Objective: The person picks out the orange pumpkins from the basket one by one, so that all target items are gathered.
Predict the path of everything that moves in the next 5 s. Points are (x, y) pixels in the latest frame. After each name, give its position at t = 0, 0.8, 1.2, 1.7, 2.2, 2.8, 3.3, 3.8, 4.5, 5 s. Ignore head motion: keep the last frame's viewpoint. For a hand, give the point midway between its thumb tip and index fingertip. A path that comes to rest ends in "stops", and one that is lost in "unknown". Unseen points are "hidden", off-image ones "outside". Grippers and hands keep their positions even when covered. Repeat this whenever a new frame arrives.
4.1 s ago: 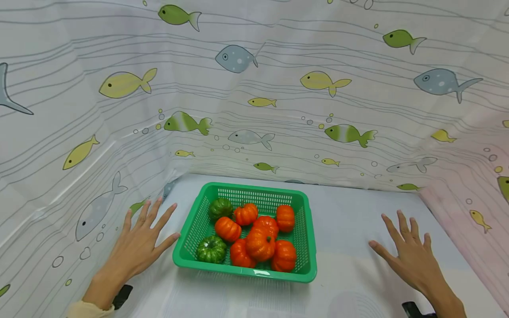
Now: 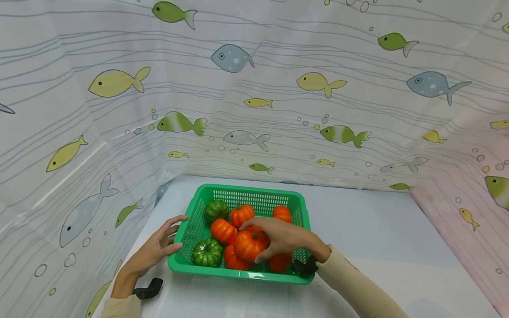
small orange pumpkin: (251, 244) (265, 227) (284, 217) (308, 210) (327, 205) (334, 207) stops
right hand: (242, 248) (257, 227) (277, 219) (302, 211) (321, 205) (329, 206) (331, 207) (332, 208) (328, 195) (305, 190)

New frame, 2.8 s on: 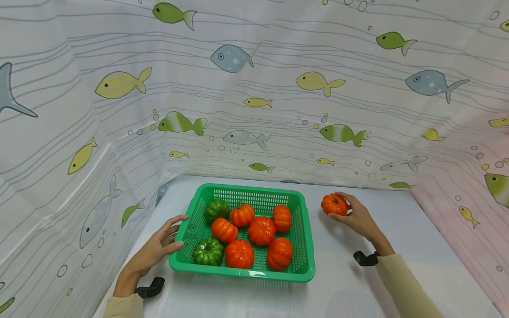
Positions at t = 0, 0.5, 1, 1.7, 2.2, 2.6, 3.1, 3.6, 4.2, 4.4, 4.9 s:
right hand: (329, 205) (331, 206) (332, 207) (328, 194) (304, 189) (283, 193) (257, 202) (235, 218) (224, 230) (219, 230) (216, 228)

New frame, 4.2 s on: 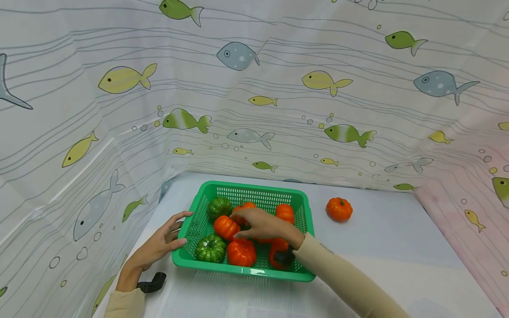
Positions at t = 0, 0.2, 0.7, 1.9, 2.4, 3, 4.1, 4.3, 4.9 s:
small orange pumpkin: (227, 228) (227, 228) (222, 225) (210, 225) (209, 227) (213, 227) (234, 210) (241, 208) (262, 205)
right hand: (226, 228) (222, 228) (219, 226) (209, 221) (203, 224) (204, 226) (225, 209) (233, 207) (255, 205)

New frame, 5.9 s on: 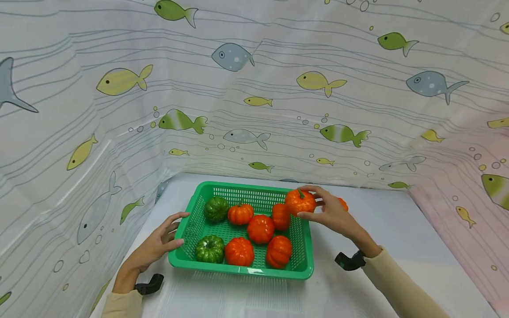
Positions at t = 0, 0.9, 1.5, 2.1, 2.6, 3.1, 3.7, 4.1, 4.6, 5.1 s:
small orange pumpkin: (300, 202) (346, 204) (365, 208) (364, 210) stops
right hand: (295, 203) (342, 202) (361, 204) (359, 207) (358, 208) (359, 206) (350, 190) (328, 185) (295, 186) (264, 192)

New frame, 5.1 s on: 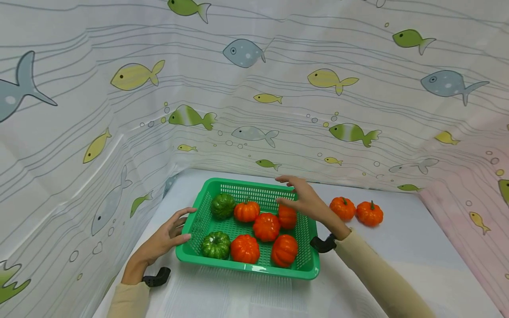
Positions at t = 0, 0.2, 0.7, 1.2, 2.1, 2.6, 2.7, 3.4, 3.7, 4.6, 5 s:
small orange pumpkin: (247, 211) (247, 211) (247, 211) (247, 211) (246, 215) (245, 220) (245, 220) (250, 209) (253, 201) (272, 199) (285, 199)
right hand: (272, 191) (262, 194) (246, 207) (242, 207) (238, 215) (236, 220) (236, 219) (242, 208) (246, 202) (265, 198) (279, 197)

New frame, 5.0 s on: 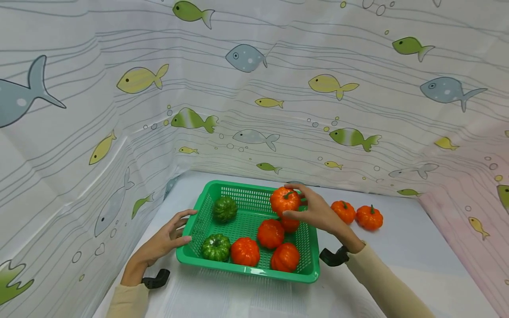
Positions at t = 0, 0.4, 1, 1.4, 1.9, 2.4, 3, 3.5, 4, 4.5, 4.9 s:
small orange pumpkin: (285, 201) (299, 204) (335, 211) (368, 221) (395, 228) (401, 226) (397, 224) stops
right hand: (280, 200) (293, 203) (332, 211) (365, 219) (395, 224) (404, 224) (401, 222) (399, 219) (402, 210) (368, 195) (341, 191)

